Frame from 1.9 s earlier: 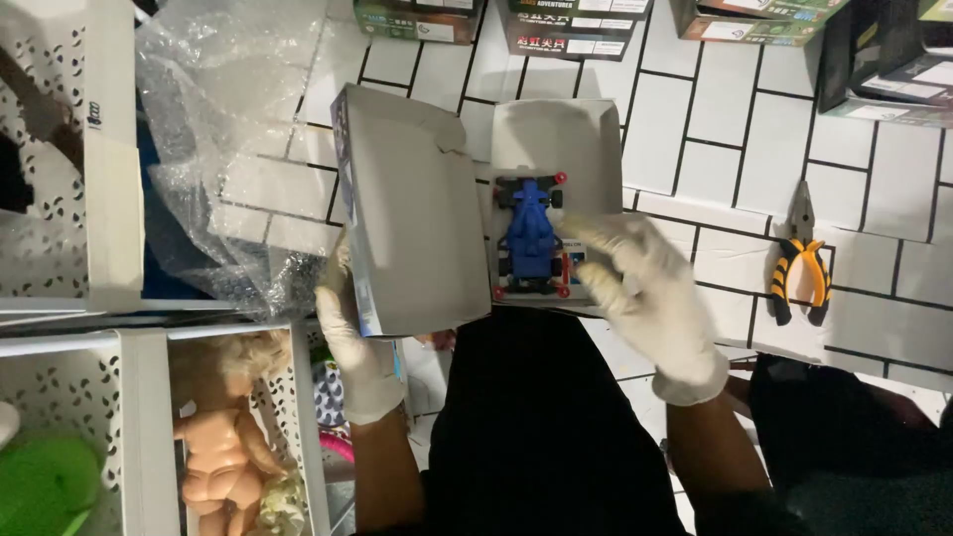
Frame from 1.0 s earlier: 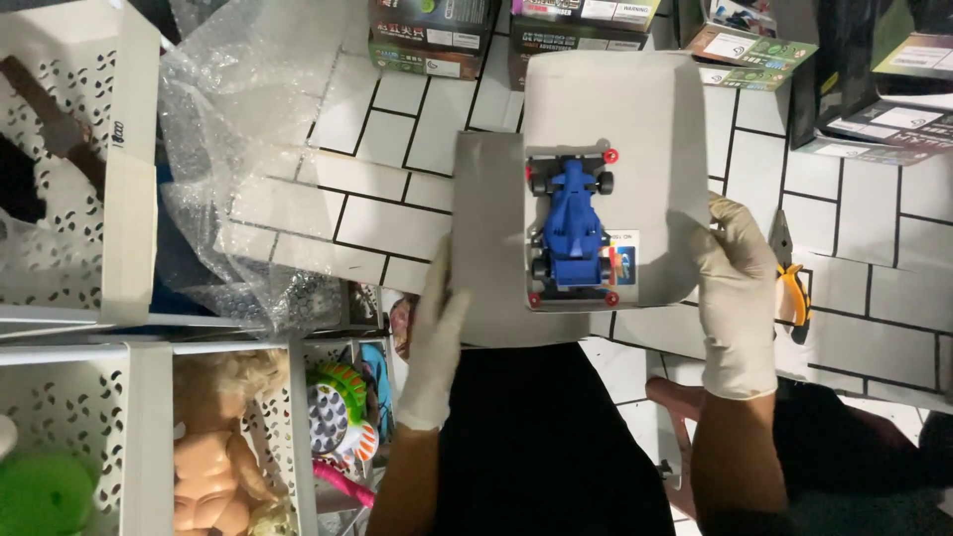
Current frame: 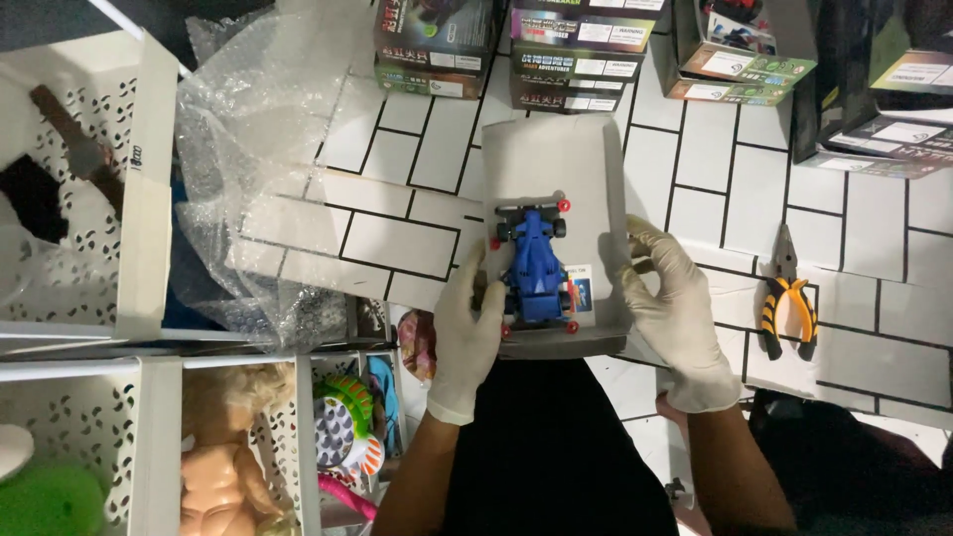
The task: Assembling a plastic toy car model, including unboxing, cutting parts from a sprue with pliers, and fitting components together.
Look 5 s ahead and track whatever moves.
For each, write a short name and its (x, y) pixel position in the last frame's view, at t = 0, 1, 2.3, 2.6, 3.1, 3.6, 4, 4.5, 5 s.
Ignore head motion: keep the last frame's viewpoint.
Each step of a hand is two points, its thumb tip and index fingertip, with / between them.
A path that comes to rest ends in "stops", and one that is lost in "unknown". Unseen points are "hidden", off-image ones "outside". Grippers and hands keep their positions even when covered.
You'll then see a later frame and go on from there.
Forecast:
black toy car chassis: (535, 268) (584, 242) (525, 244) (527, 238) (530, 236) (541, 227) (543, 232) (531, 231) (514, 233)
blue toy car body shell: (535, 258) (612, 219) (524, 240) (524, 232) (529, 230) (540, 223) (544, 228) (531, 225) (509, 227)
blue toy car rear wing: (539, 308) (646, 255) (562, 293) (559, 283) (566, 282) (591, 255) (596, 248) (585, 246) (565, 254)
small red roller: (564, 205) hidden (532, 173) (534, 167) (535, 165) (516, 159) (511, 167) (495, 165) (480, 175)
small red roller: (572, 326) (631, 284) (586, 289) (581, 288) (590, 285) hidden hidden hidden hidden
small red roller: (505, 329) hidden hidden hidden hidden hidden hidden (574, 288) (578, 282)
small red roller: (496, 243) (555, 311) stops
left hand: (500, 279)/(484, 241) (518, 284)/(503, 254) (557, 266)/(512, 233) (552, 255)/(506, 224) (555, 249)/(501, 218) (576, 242)/(515, 201) (582, 240)/(523, 214) (569, 238)/(503, 209) (542, 239)/(496, 213)
right hand: (622, 260)/(628, 222) (630, 258)/(638, 244) (587, 287)/(598, 285) (587, 284)/(592, 282) (593, 285)/(593, 273) (565, 292)/(574, 293) (578, 281)/(585, 300) (569, 299)/(581, 285) (574, 277)/(586, 257)

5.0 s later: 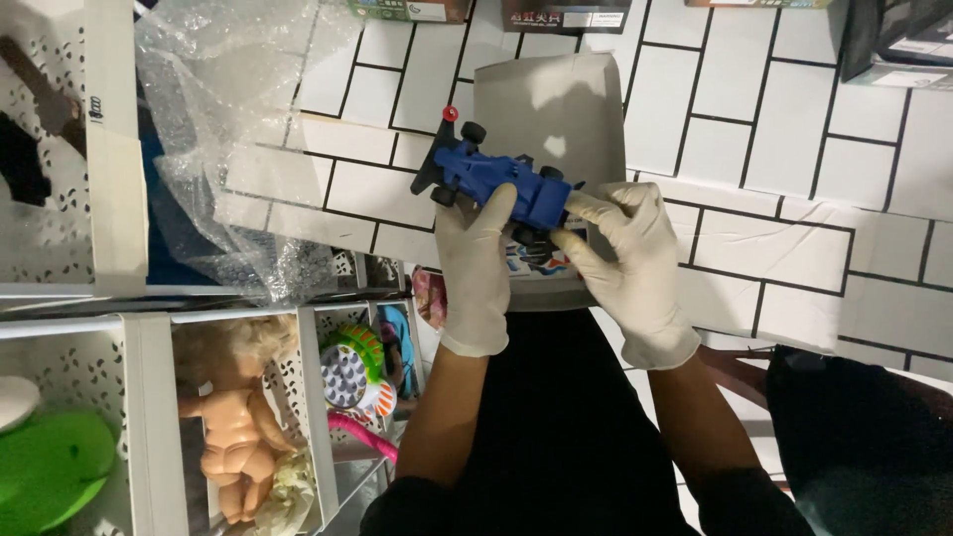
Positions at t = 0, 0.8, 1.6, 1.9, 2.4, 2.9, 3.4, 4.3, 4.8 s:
black toy car chassis: (491, 180) (471, 171) (432, 192) (488, 197) (500, 207) (501, 204) (462, 202) (439, 210) (454, 211)
blue toy car body shell: (485, 173) (464, 166) (430, 190) (492, 189) (520, 201) (515, 202) (463, 199) (436, 208) (447, 210)
blue toy car rear wing: (548, 203) (527, 195) (490, 225) (514, 251) (515, 246) (516, 242) (517, 237) (499, 208) (513, 215)
small red roller: (450, 113) (423, 99) (389, 123) (506, 116) (552, 137) (553, 141) (529, 154) stops
small red roller: (563, 233) (570, 221) (553, 208) (547, 204) (547, 204) (547, 204) (547, 204) (547, 204) hidden
left hand: (521, 186)/(475, 158) (508, 179)/(442, 146) (459, 215)/(414, 194) (513, 215)/(475, 189) (534, 223)/(505, 198) (533, 219)/(500, 196) (498, 207)/(460, 192) (466, 219)/(420, 203) (485, 208)/(436, 194)
right hand: (559, 227)/(571, 205) (577, 227)/(582, 220) (547, 214)/(551, 204) (557, 137)/(564, 132) (554, 133)/(560, 144) (553, 141)/(552, 137) (543, 156)/(553, 159) (509, 232)/(490, 170) (505, 239)/(484, 205)

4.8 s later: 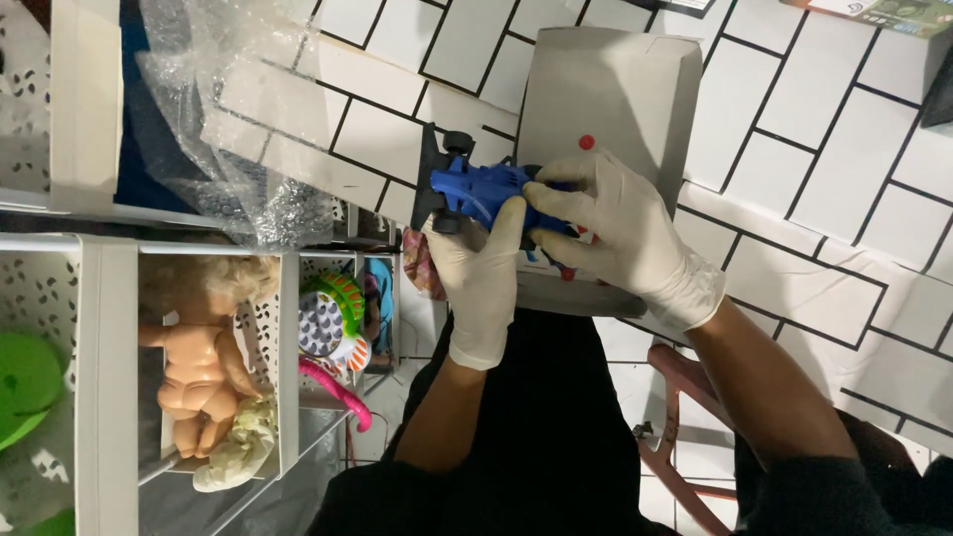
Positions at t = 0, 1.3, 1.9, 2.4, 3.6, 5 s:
black toy car chassis: (491, 194) (478, 196) (475, 186) (471, 178) (568, 172) (552, 167)
blue toy car body shell: (481, 189) (466, 194) (473, 185) (559, 178) (546, 118) (546, 118)
blue toy car rear wing: (554, 210) (550, 211) (609, 191) (611, 213) stops
left hand: (527, 198)/(474, 170) (513, 200)/(469, 193) (518, 194)/(476, 186) (522, 196)/(477, 164) (547, 216)/(541, 173) (534, 214)/(525, 178)
right hand: (533, 230)/(520, 190) (538, 225)/(527, 191) (566, 194)/(557, 139) (562, 219)/(581, 142) (560, 197)/(555, 187) (551, 195)/(549, 184)

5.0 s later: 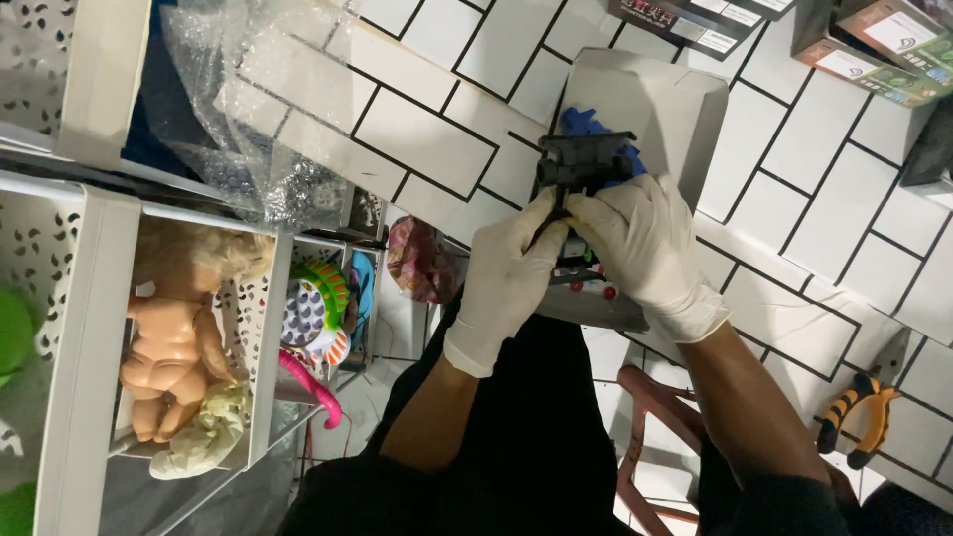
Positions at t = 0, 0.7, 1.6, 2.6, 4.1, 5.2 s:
black toy car chassis: (581, 182) (583, 190) (521, 172) (539, 213) (558, 238) (512, 181)
small silver motor: hidden hidden (550, 200) (575, 202) (665, 170) (642, 177)
small black plastic clip: (560, 199) (570, 204) hidden hidden (567, 163) (567, 163)
left hand: (561, 224)/(552, 189) (567, 221)/(563, 200) (540, 210)/(528, 185) (561, 206)/(542, 179) (583, 234)/(579, 179) (532, 217)/(517, 175)
right hand: (575, 208)/(575, 198) (582, 215)/(583, 196) (587, 204)/(601, 163) (573, 215)/(581, 170) (657, 162)/(628, 157) (614, 179)/(605, 152)

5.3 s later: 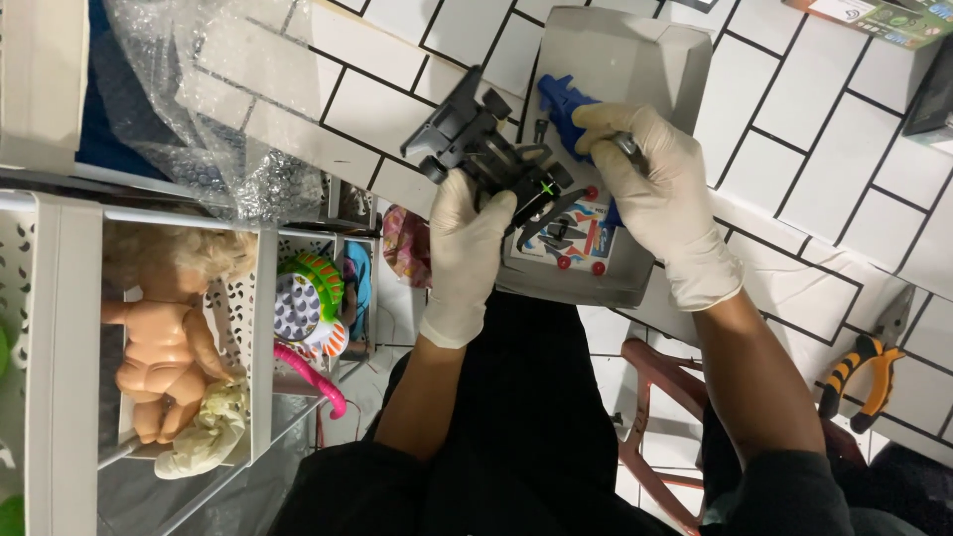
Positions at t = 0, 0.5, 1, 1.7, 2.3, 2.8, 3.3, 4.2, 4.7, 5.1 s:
black toy car chassis: (490, 156) (518, 184) (504, 156) (512, 193) (530, 220) (501, 184) (520, 213) (575, 90) (597, 151) (597, 168)
small silver motor: (628, 147) (610, 157) (598, 178) hidden hidden hidden hidden hidden (696, 101) (679, 113)
left hand: (513, 196)/(509, 160) (541, 183)/(551, 148) (523, 196)/(518, 165) (525, 185)/(535, 156) (485, 228)/(532, 168) (510, 179)/(505, 181) (553, 196)/(523, 188) (556, 128)/(564, 123) (579, 165)/(584, 131) (605, 196)/(575, 161)
right hand: (603, 143)/(581, 123) (580, 149)/(564, 139) (553, 191)/(558, 164) (548, 198)/(551, 159) (550, 185)/(548, 156) (554, 185)/(553, 149) (557, 179)/(555, 144) (608, 147)/(629, 132) (664, 100)/(689, 28) (628, 130)/(671, 59)

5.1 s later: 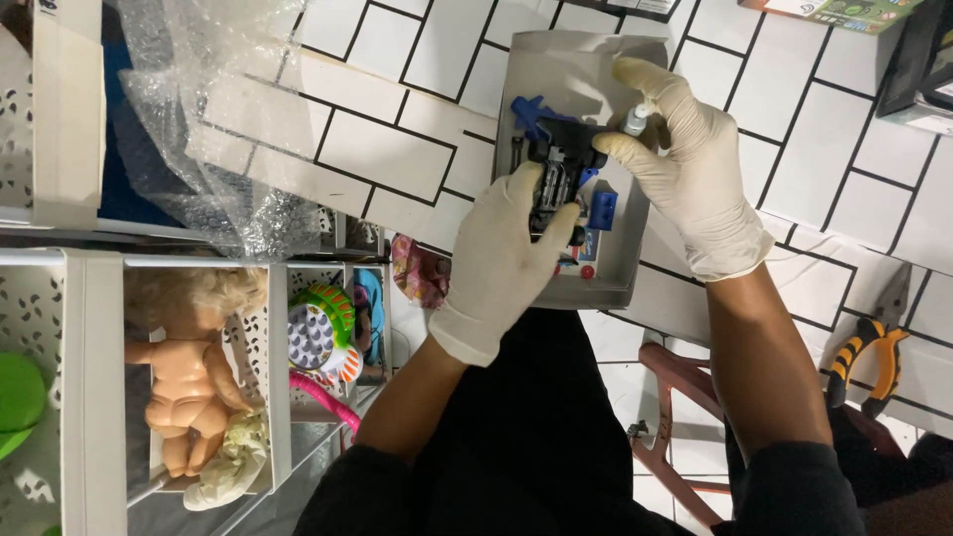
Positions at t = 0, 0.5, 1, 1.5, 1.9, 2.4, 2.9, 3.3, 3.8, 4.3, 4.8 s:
black toy car chassis: (561, 179) (539, 193) stops
small silver motor: (637, 121) (569, 180) (483, 188) (534, 217) (529, 216) (417, 200) (396, 211) (443, 209) (427, 237) hidden hidden
orange and black pliers: (874, 335) (874, 335) (874, 335) (865, 338) (879, 329) (636, 186) (511, 247) (530, 248) (539, 266) (578, 306) (618, 322)
left hand: (574, 205)/(546, 174) (594, 202)/(568, 187) (509, 189)/(489, 166) (548, 238)/(551, 218) (538, 238)/(548, 210) (422, 214)/(432, 186) (402, 223)/(410, 193) (447, 224)/(454, 194) (446, 228)/(456, 201) (518, 231)/(540, 252) (562, 232)/(593, 223)
right hand: (592, 140)/(622, 72) (573, 172)/(562, 125) (651, 236)/(673, 196) (811, 342)/(859, 355) (888, 356)/(876, 356) (609, 223)/(636, 226) (509, 281)/(521, 281) (529, 280)/(542, 276) (536, 293)/(544, 290) (564, 326)/(578, 328) (610, 354)/(620, 353)

